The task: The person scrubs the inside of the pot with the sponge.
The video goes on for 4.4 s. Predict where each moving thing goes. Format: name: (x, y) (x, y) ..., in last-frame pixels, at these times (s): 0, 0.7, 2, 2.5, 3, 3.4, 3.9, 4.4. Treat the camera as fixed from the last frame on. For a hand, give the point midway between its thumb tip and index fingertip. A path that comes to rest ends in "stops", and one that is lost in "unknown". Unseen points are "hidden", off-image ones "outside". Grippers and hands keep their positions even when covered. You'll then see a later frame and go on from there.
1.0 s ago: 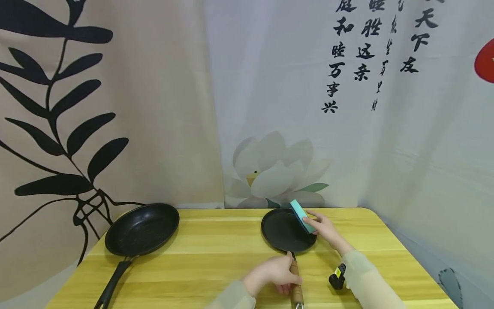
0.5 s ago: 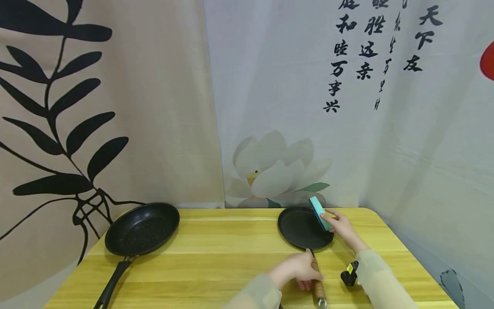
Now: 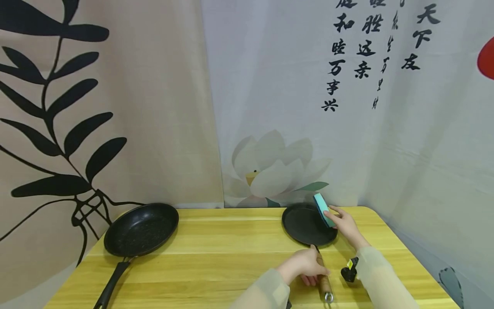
deep black frying pan with black handle: (141, 229) (141, 229) (141, 229) (141, 229) (141, 229) (145, 229) (159, 227) (175, 225)
turquoise sponge: (323, 210) (297, 205) (210, 213) (192, 217) (179, 223) (179, 225) (191, 225) (204, 224)
left hand: (316, 258) (278, 250) (127, 237) (116, 252) (114, 269) (119, 270) (135, 267) (152, 264)
right hand: (322, 208) (297, 204) (207, 214) (189, 219) (177, 226) (177, 228) (189, 229) (202, 227)

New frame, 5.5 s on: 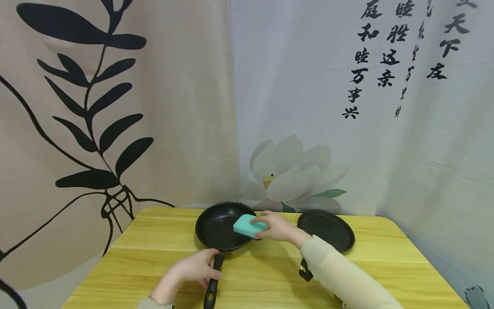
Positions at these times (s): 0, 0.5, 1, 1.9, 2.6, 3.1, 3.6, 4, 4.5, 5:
deep black frying pan with black handle: (226, 226) (243, 227) stops
turquoise sponge: (249, 226) (263, 228) (265, 229) (263, 230) (263, 233) (261, 236) (259, 238) (256, 239) (253, 241) (251, 241)
left hand: (216, 263) (236, 264) (239, 263) (242, 265) stops
right hand: (247, 229) (260, 230) (262, 230) (261, 230) (260, 232) (259, 234) (257, 236) (255, 237) (249, 237) (247, 237)

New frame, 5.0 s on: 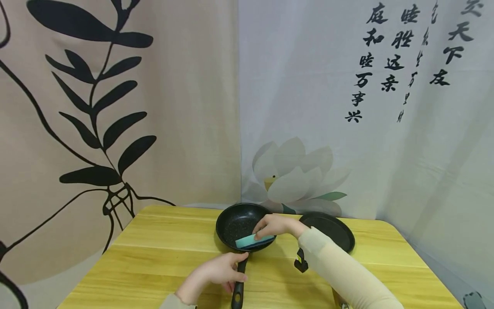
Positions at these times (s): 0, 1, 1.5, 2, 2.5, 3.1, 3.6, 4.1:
turquoise sponge: (252, 241) (240, 235) (235, 233) (233, 230) (231, 227) (230, 221) (232, 218) (233, 217)
right hand: (248, 237) (236, 232) (232, 229) (229, 225) (227, 223) (226, 220) (227, 219) (230, 222)

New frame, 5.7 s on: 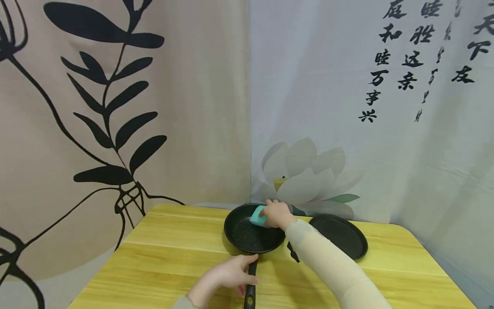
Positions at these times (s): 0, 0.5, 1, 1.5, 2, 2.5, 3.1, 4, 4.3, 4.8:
turquoise sponge: (259, 216) (265, 218) (267, 218) (267, 218) (270, 221) (275, 228) (276, 236) (267, 241) (262, 242) (253, 240)
right hand: (257, 220) (262, 221) (264, 223) (265, 223) (266, 224) (272, 229) (271, 233) (259, 238) (254, 238) (245, 237)

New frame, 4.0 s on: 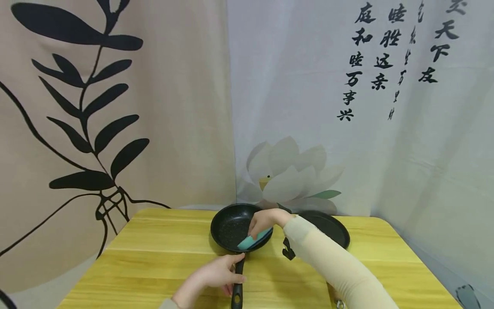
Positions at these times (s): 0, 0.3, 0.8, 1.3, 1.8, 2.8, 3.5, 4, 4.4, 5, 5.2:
turquoise sponge: (253, 239) (248, 240) (239, 239) (231, 235) (227, 229) (234, 224) (242, 226) (243, 232) (241, 236) (232, 238) (230, 238)
right hand: (246, 237) (241, 237) (231, 236) (223, 233) (221, 228) (231, 226) (239, 230) (239, 236) (237, 240) (228, 243) (226, 243)

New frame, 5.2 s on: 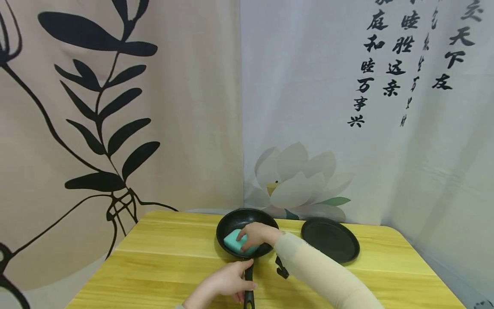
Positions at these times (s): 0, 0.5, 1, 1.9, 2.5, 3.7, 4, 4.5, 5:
turquoise sponge: (238, 242) (236, 237) (240, 231) (247, 234) (247, 232) (288, 201) (298, 201) (319, 201) (350, 209)
right hand: (234, 247) (231, 241) (235, 235) (243, 238) (244, 235) (285, 200) (296, 200) (317, 200) (346, 209)

